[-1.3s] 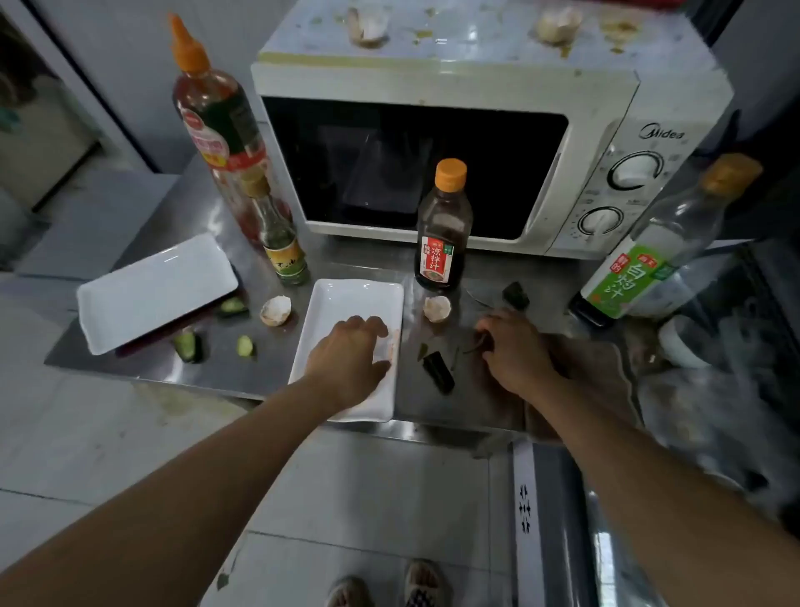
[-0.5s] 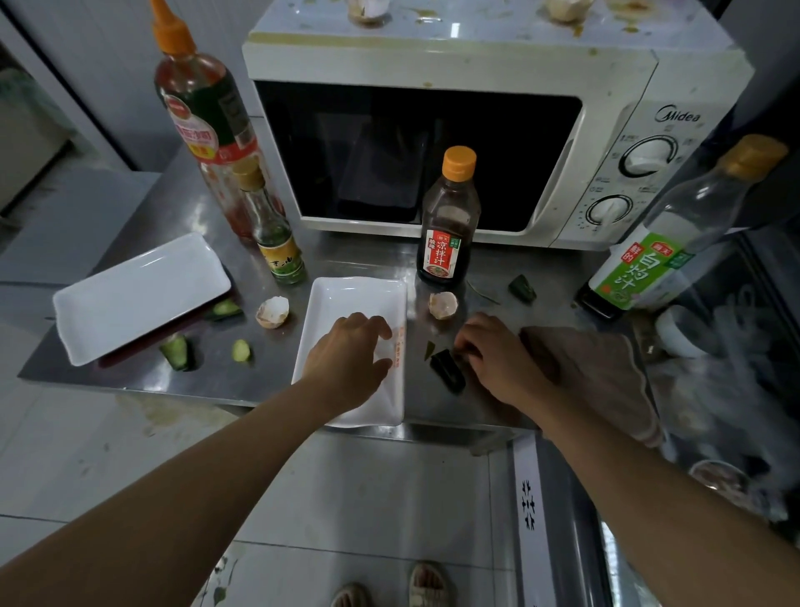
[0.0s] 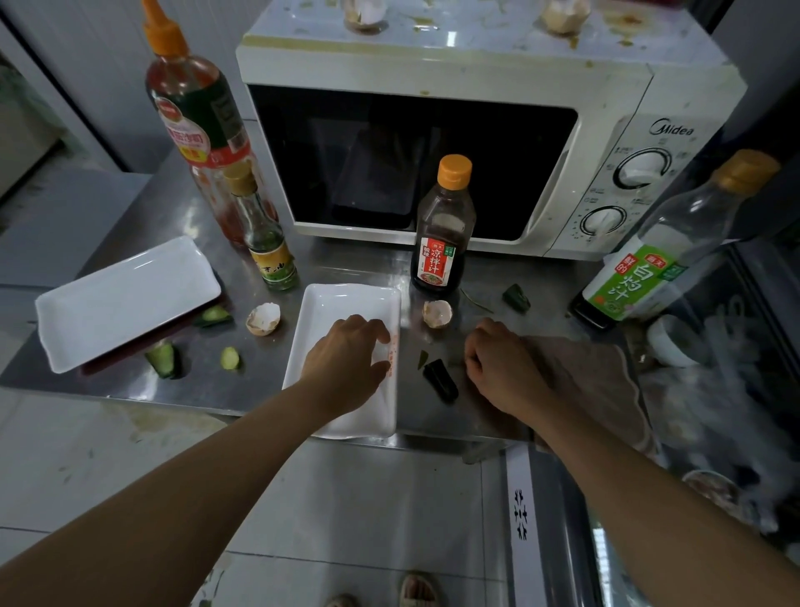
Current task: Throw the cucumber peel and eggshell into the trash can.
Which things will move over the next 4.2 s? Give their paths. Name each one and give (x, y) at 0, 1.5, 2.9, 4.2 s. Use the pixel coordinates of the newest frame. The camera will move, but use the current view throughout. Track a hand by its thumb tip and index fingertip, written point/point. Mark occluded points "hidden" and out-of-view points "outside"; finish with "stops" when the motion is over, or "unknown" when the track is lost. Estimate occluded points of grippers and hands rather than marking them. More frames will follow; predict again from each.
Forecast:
long dark cucumber piece: (440, 380) (440, 380) (381, 345) (374, 354)
thin green vegetable strip: (476, 303) (477, 325) hidden hidden
left hand: (389, 359)/(390, 331) (406, 356)/(408, 330) (378, 350)/(378, 336) (373, 360)/(375, 347)
right hand: (464, 351)/(468, 353) (496, 323)/(487, 319) (450, 342)/(445, 341) (445, 344)/(444, 343)

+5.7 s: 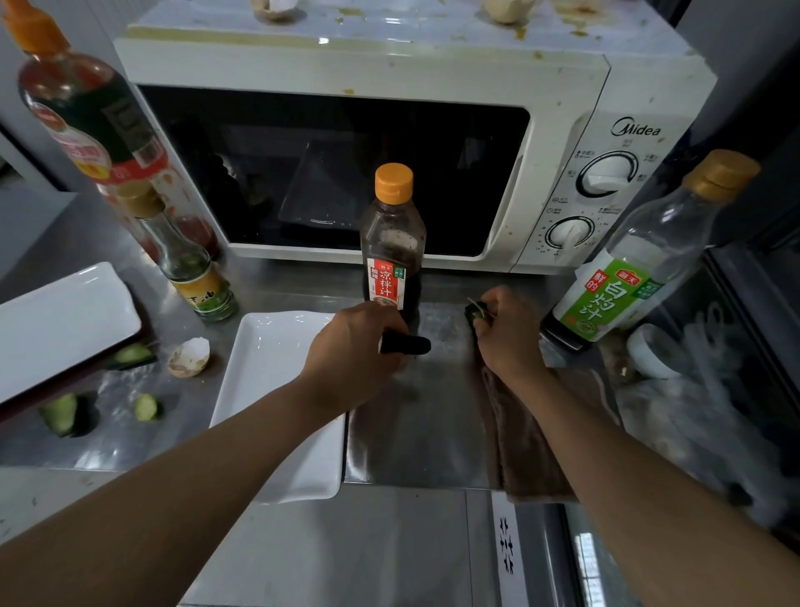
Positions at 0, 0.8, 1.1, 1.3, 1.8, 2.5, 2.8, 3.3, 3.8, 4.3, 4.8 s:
long dark cucumber piece: (405, 343) (394, 347) (390, 348) (388, 348) (376, 354) (230, 401) (106, 431) (105, 397) (158, 396) (144, 395) (65, 384)
dark green cucumber chunk: (472, 314) (467, 313) (464, 313) (462, 314) (471, 311) (361, 332) (259, 351) (195, 369) (212, 364) (204, 360) (156, 357)
left hand: (405, 349)/(406, 332) (394, 352)/(395, 333) (385, 353)/(389, 336) (385, 352)/(389, 336) (372, 357)/(373, 343) (228, 407)/(229, 384) (99, 445)/(100, 425) (98, 404)/(93, 394) (156, 407)/(154, 381) (142, 407)/(137, 382) (57, 394)/(65, 380)
right hand: (482, 317)/(483, 301) (465, 319)/(472, 297) (453, 320)/(468, 296) (456, 320)/(466, 298) (473, 318)/(465, 294) (373, 339)/(352, 308) (280, 350)/(265, 317) (221, 369)/(221, 332) (235, 365)/(233, 333) (224, 363)/(221, 330) (182, 361)/(176, 328)

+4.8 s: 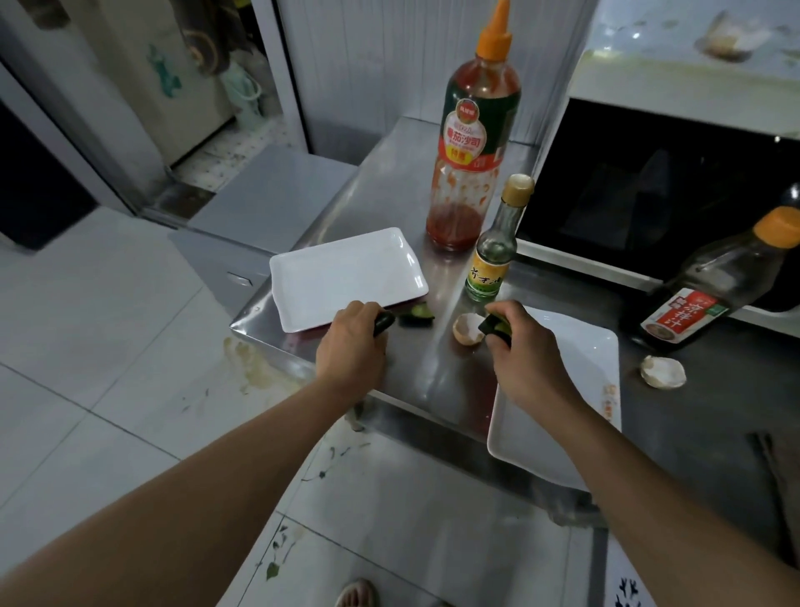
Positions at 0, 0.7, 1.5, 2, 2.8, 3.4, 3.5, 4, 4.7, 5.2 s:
long dark cucumber piece: (382, 322) (390, 334) (379, 310) (374, 321) (370, 325) (369, 327) (370, 327) (387, 327) (444, 327) (462, 335)
dark green cucumber chunk: (494, 325) (502, 325) (437, 298) (425, 299) (412, 319) (407, 319) (409, 317) (455, 306) (520, 311) (528, 319)
brown eggshell half: (469, 329) (469, 329) (469, 329) (469, 329) (469, 329) (469, 329) (469, 329) (469, 329) (469, 329) (485, 326)
left hand: (380, 328)/(379, 318) (383, 340)/(388, 329) (369, 312)/(377, 302) (363, 324)/(375, 315) (363, 330)/(371, 318) (363, 331)/(371, 319) (362, 332)/(370, 319) (379, 330)/(390, 319) (444, 334)/(441, 322) (466, 343)/(468, 325)
right hand: (488, 333)/(485, 303) (497, 332)/(493, 303) (437, 304)/(425, 277) (433, 302)/(423, 273) (427, 328)/(415, 302) (418, 327)/(415, 303) (415, 324)/(418, 302) (454, 313)/(458, 291) (519, 318)/(523, 296) (528, 327)/(529, 306)

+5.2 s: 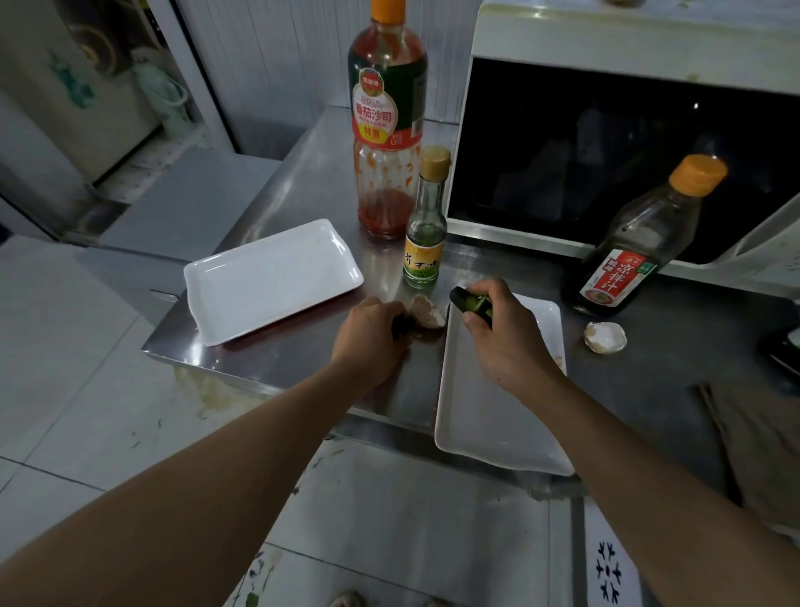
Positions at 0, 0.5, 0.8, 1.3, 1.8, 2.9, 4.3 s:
long dark cucumber piece: (402, 325) (404, 332) (403, 339) (399, 323) (431, 278) (628, 280) hidden
dark green cucumber chunk: (466, 300) (469, 304) (468, 308) (470, 303) (534, 259) outside hidden
brown eggshell half: (425, 313) (423, 313) (423, 314) (424, 315) (441, 321) hidden hidden
left hand: (407, 333)/(408, 314) (404, 337)/(399, 328) (400, 341)/(397, 334) (403, 330)/(398, 325) (433, 292)/(440, 287) (630, 322)/(645, 317) unknown
right hand: (466, 308)/(465, 286) (468, 313)/(469, 290) (468, 316)/(468, 292) (467, 313)/(469, 288) (533, 269)/(530, 238) outside unknown

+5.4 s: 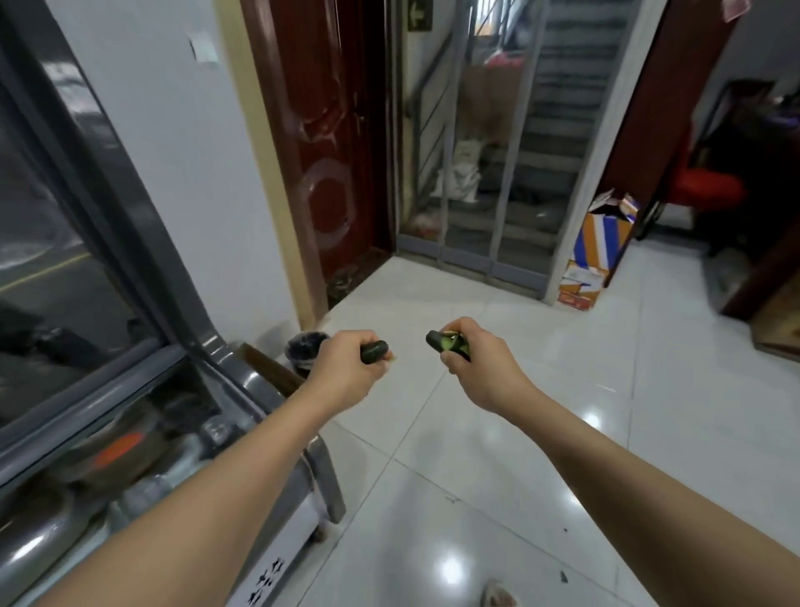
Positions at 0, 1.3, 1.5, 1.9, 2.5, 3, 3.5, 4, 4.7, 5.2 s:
long dark cucumber piece: (374, 350) (385, 187) (374, 184) (366, 185) (324, 221) (305, 250) (307, 296) (315, 343) hidden hidden
dark green cucumber chunk: (442, 340) (411, 181) (396, 175) (374, 175) (324, 207) (300, 239) (297, 286) (306, 338) hidden hidden
left hand: (389, 360)/(390, 361) (391, 191)/(392, 188) (380, 186)/(381, 186) (370, 188)/(373, 184) (328, 219)/(325, 220) (307, 248)/(304, 249) (308, 294)/(306, 295) (315, 341)/(313, 343) (318, 345)/(308, 349) (313, 302)/(304, 306)
right hand: (446, 348)/(441, 336) (410, 181)/(407, 177) (396, 177)/(392, 174) (376, 175)/(371, 174) (328, 207)/(321, 207) (303, 239)/(297, 240) (301, 286)/(295, 288) (309, 337)/(303, 339) (316, 341)/(303, 348) (310, 292)/(298, 299)

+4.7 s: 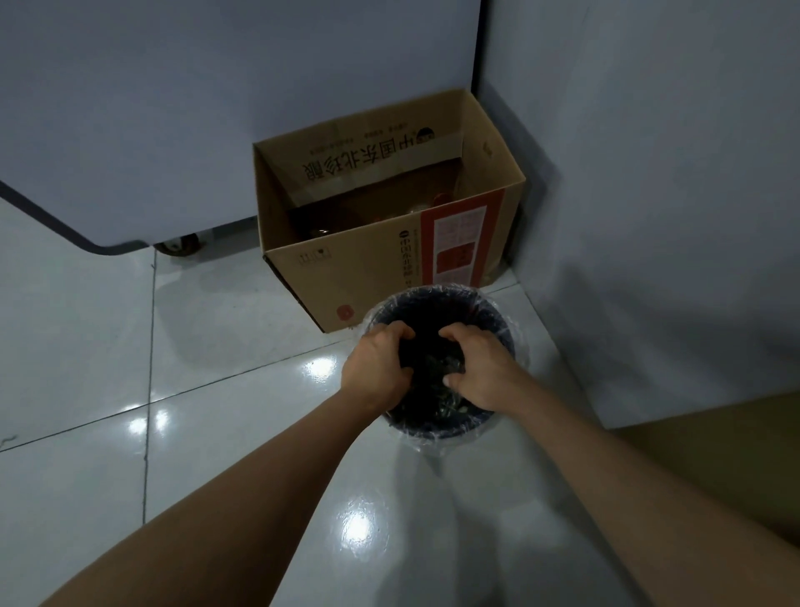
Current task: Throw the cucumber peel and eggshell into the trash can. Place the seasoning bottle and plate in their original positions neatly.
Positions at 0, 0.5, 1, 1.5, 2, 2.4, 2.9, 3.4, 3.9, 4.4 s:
left hand: (407, 365)/(412, 330) (352, 255)/(353, 201) unknown
right hand: (441, 376)/(439, 327) (468, 286)/(442, 193) unknown

